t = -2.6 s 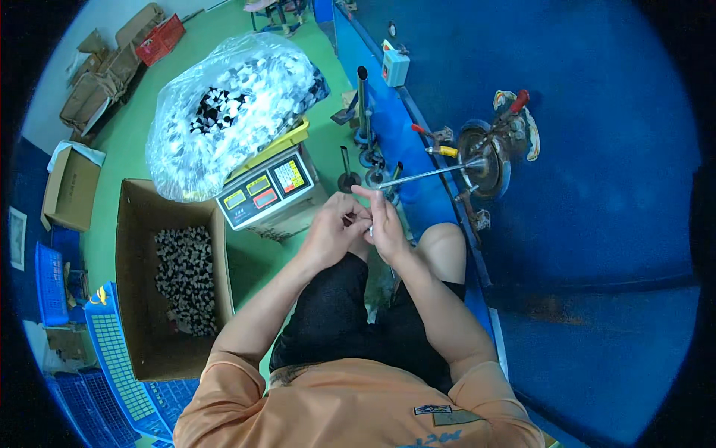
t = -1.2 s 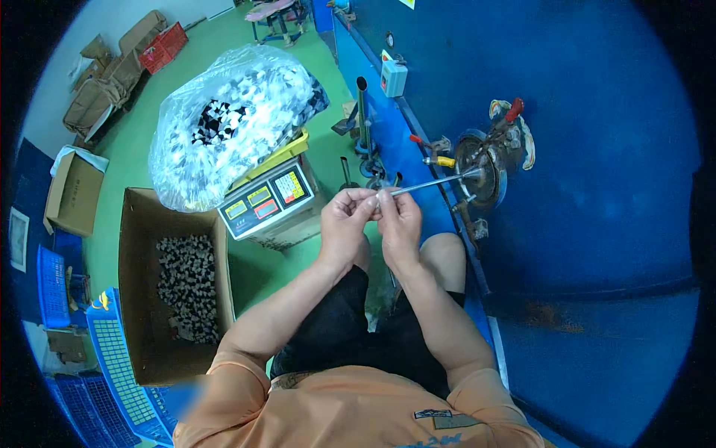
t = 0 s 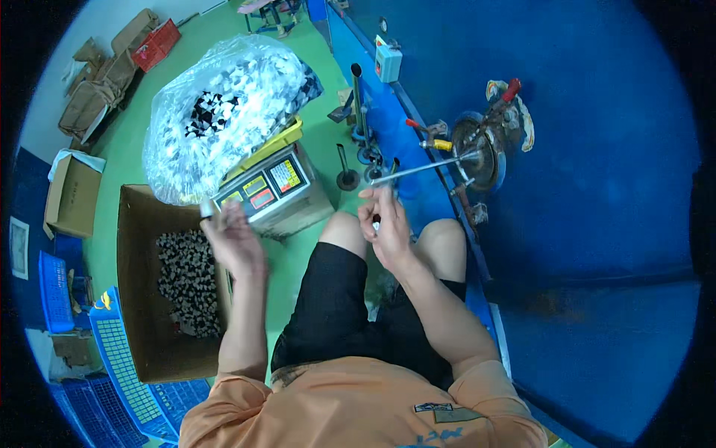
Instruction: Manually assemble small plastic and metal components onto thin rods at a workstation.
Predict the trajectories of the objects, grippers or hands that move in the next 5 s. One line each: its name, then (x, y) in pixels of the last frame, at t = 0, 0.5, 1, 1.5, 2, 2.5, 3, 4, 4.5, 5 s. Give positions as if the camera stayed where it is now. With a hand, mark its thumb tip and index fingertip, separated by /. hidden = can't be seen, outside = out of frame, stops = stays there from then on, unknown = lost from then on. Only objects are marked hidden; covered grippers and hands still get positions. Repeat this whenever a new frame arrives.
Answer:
left hand: (219, 215)/(230, 203) (358, 223)/(362, 212) (362, 215)/(363, 214) (351, 188)/(351, 186) (358, 184)/(359, 180) (362, 186)/(364, 181) (356, 187)/(357, 181) (373, 190)/(372, 182) (266, 215)/(266, 206) (350, 209)/(355, 200)
right hand: (384, 190)/(364, 196) (380, 187)/(350, 193) (381, 186)/(355, 189) (399, 184)/(373, 191) (399, 185)/(375, 190) (379, 182)/(376, 178) (370, 185)/(369, 182) (384, 178)/(378, 181) (387, 186)/(359, 194) (371, 193)/(361, 198)

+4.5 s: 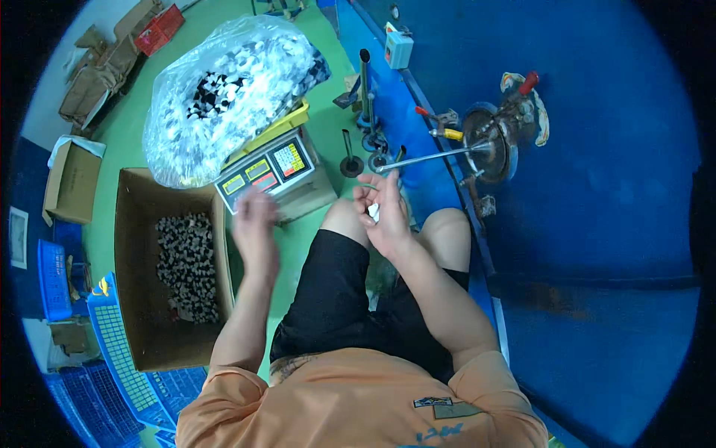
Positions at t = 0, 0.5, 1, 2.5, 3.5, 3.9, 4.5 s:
small black and white plastic part: hidden (356, 188) (365, 178) (188, 233) hidden hidden hidden
small black and white plastic part: (374, 212) hidden hidden (375, 211) (372, 178) (382, 172) (361, 177)
left hand: (268, 201)/(268, 192) (355, 197)/(360, 187) (359, 184)/(360, 168) (305, 213)/(300, 197) (366, 180)/(371, 173) (376, 179)/(378, 170) (361, 183)/(361, 178)
right hand: (394, 174)/(364, 181) (377, 181)/(366, 186) (385, 182)/(379, 185) (400, 171)/(371, 174) (408, 175)/(387, 175) (391, 170)/(385, 171) (372, 177)/(368, 177)

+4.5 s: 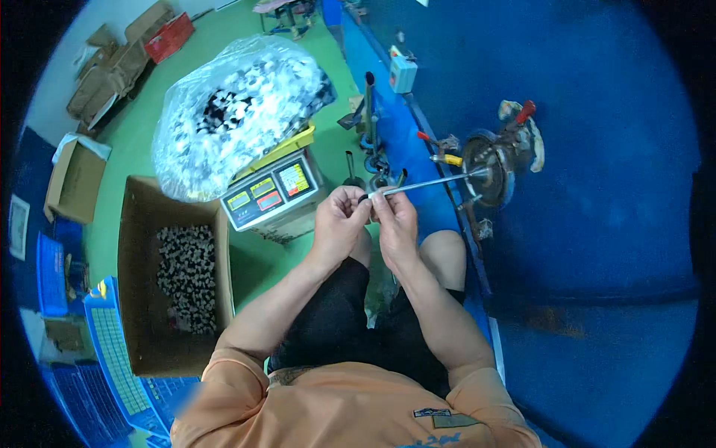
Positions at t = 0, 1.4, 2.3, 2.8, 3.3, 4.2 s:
handful of black and white plastic parts: hidden (239, 95) (321, 220) (357, 214) (360, 219) (375, 227)
left hand: (367, 204)/(367, 199) (244, 103)/(237, 103) (320, 203)/(327, 198) (361, 214)/(368, 210) (365, 213)/(367, 202) (356, 209)/(359, 191)
right hand: (378, 199)/(373, 199) (377, 211)/(373, 205) (375, 198)/(339, 188) (377, 209)/(352, 206) (375, 208)/(358, 202) (364, 213)/(355, 209)

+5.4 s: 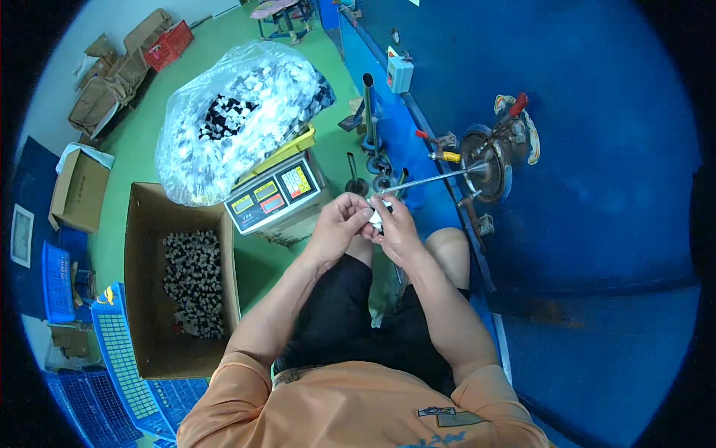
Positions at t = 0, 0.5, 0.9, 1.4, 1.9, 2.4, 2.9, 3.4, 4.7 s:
handful of black and white plastic parts: (378, 218) (393, 211) (399, 217) (397, 206) (399, 203) (378, 221) (371, 229) (393, 221) (372, 224)
small black and white plastic part: hidden (365, 198) (370, 197) (381, 190) (379, 190) (225, 209) hidden hidden hidden
small black and white plastic part: hidden hidden hidden hidden hidden hidden hidden (373, 196) (202, 233)
left hand: (365, 212)/(365, 209) (360, 201)/(362, 197) (363, 197)/(367, 195) (378, 198)/(379, 189) (378, 198)/(376, 187) (240, 214)/(250, 211) (365, 213)/(369, 209) (367, 193)/(371, 190) (240, 216)/(247, 210)
right hand: (372, 203)/(368, 201) (389, 194)/(385, 195) (401, 196)/(388, 203) (390, 190)/(381, 201) (393, 188)/(383, 201) (366, 210)/(362, 216) (357, 222)/(352, 228) (390, 197)/(382, 202) (361, 213)/(360, 212)

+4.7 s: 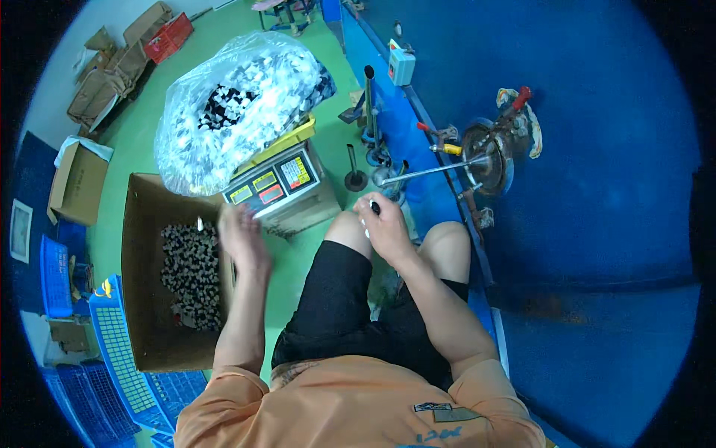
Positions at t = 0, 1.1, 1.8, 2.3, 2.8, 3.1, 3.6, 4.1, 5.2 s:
handful of black and white plastic parts: (373, 216) (393, 215) (389, 210) (373, 212) (375, 221) (385, 216) (389, 208) (388, 209) (377, 221)
small black and white plastic part: hidden (379, 186) (377, 181) (189, 245) hidden hidden hidden hidden hidden
small black and white plastic part: hidden hidden hidden hidden (361, 192) (370, 187) (382, 184) (379, 184) hidden
left hand: (239, 207)/(247, 200) (369, 187)/(370, 176) (380, 187)/(381, 183) (291, 207)/(298, 202) (364, 197)/(367, 191) (366, 196)/(368, 193) (377, 194)/(379, 186) (378, 192)/(377, 184) (362, 197)/(364, 187)
right hand: (362, 205)/(361, 203) (387, 194)/(384, 194) (393, 180)/(386, 183) (383, 190)/(372, 194) (383, 193)/(374, 195) (394, 190)/(387, 191) (390, 183)/(386, 183) (391, 180)/(385, 183) (375, 196)/(370, 199)

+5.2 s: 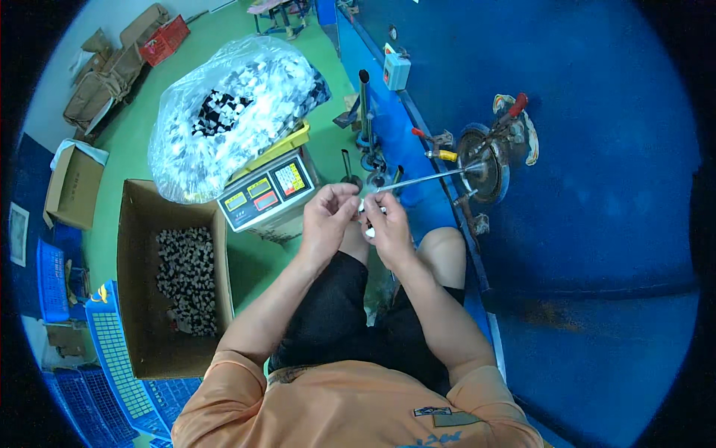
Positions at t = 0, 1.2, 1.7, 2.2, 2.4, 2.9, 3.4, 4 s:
handful of black and white plastic parts: (371, 227) (387, 215) (377, 227) (369, 214) (369, 223) (392, 211) (391, 208) (382, 217)
small black and white plastic part: (361, 206) (377, 190) hidden hidden hidden hidden hidden hidden
small black and white plastic part: hidden hidden hidden (361, 220) (356, 207) (364, 197) (378, 190) (373, 189)
left hand: (355, 204)/(357, 194) (375, 200)/(375, 192) (292, 196)/(299, 190) (361, 229)/(360, 218) (359, 212)/(358, 204) (359, 206)/(361, 201) (372, 199)/(374, 189) (374, 195)/(372, 189)
right hand: (369, 202)/(364, 206) (393, 184)/(386, 186) (382, 194)/(373, 197) (376, 197)/(368, 198) (371, 201)/(367, 202) (376, 201)/(374, 203) (385, 188)/(380, 189) (385, 187)/(379, 189)

